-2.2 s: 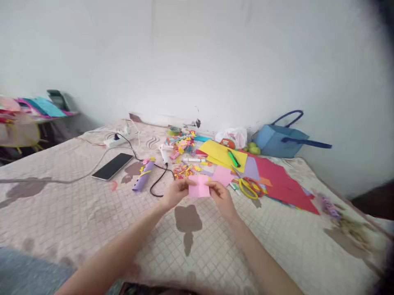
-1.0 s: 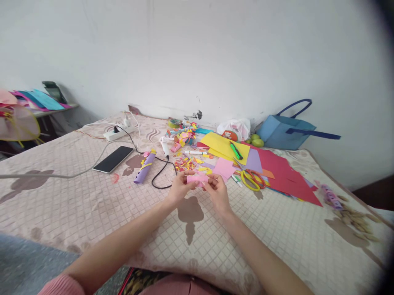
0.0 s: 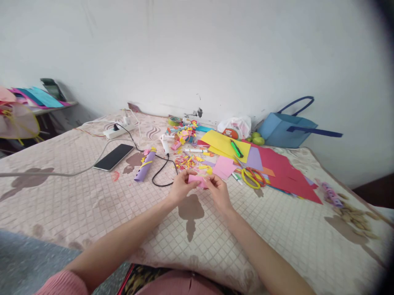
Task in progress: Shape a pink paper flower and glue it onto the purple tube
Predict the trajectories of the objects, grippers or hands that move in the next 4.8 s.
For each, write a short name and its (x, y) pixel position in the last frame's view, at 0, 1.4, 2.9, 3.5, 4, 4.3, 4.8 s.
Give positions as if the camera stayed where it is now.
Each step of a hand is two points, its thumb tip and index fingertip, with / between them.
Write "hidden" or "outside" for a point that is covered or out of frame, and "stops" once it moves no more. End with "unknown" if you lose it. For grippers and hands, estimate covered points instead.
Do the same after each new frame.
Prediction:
left hand: (201, 182)/(196, 175) (198, 176)/(198, 182) (201, 185)/(198, 186) (198, 177)/(197, 185) stops

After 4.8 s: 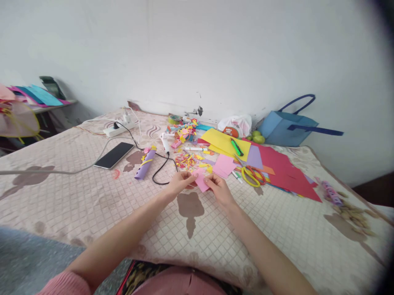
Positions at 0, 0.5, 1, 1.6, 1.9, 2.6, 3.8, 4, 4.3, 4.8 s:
left hand: (198, 176)/(195, 182) (203, 183)/(197, 188) (207, 188)/(202, 193) (205, 189)/(202, 190) (195, 173)/(192, 179) (196, 172)/(195, 177) (197, 175)/(202, 176) (196, 174)/(201, 172) stops

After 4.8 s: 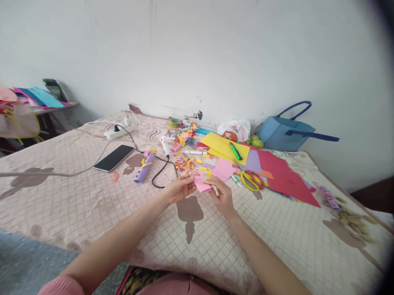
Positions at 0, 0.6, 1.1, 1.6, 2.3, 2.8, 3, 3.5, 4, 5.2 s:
small pink paper square: (202, 184) (199, 184) (202, 183) (199, 192) (201, 180) (201, 181) (200, 181) (199, 180) (196, 182) (194, 183)
left hand: (195, 179)/(198, 175) (194, 176)/(198, 176) (197, 179)/(196, 182) (198, 181)/(193, 184) (199, 186)/(197, 178) (198, 184)/(197, 177) (198, 183)/(196, 176) (197, 179)/(193, 170) (198, 181)/(195, 172) (198, 180)/(197, 177)
right hand: (209, 187)/(204, 183) (208, 187)/(201, 183) (209, 182)/(204, 182) (205, 185)/(206, 186) (208, 183)/(209, 180) (207, 185)/(206, 179) (205, 185)/(208, 176) (205, 184)/(206, 177) (204, 185)/(202, 180) (205, 186)/(201, 183)

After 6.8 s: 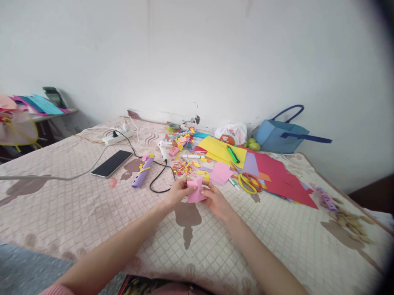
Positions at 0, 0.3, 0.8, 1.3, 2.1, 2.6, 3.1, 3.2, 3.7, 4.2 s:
left hand: (197, 188)/(196, 185) (197, 189)/(196, 186) (198, 191)/(196, 186) (197, 188)/(197, 185) (195, 185)/(196, 181) (196, 186)/(197, 182) (196, 186)/(197, 184) (196, 185)/(196, 184) (195, 182)/(194, 184) (192, 180)/(191, 185)
right hand: (201, 192)/(201, 183) (200, 194)/(198, 184) (202, 192)/(199, 184) (203, 191)/(200, 183) (201, 191)/(201, 183) (204, 190)/(199, 186) (201, 190)/(200, 187) (201, 190)/(200, 188) stops

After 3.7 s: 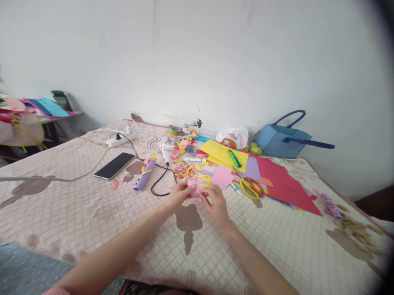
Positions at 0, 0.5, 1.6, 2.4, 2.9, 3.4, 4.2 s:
small pink paper square: (194, 189) (194, 193) (193, 197) stops
left hand: (196, 186)/(196, 188) (194, 183)/(193, 188) (196, 188)/(194, 187) (196, 189)/(196, 188) (196, 191)/(196, 190) (197, 193)/(198, 192) (197, 196)/(198, 190)

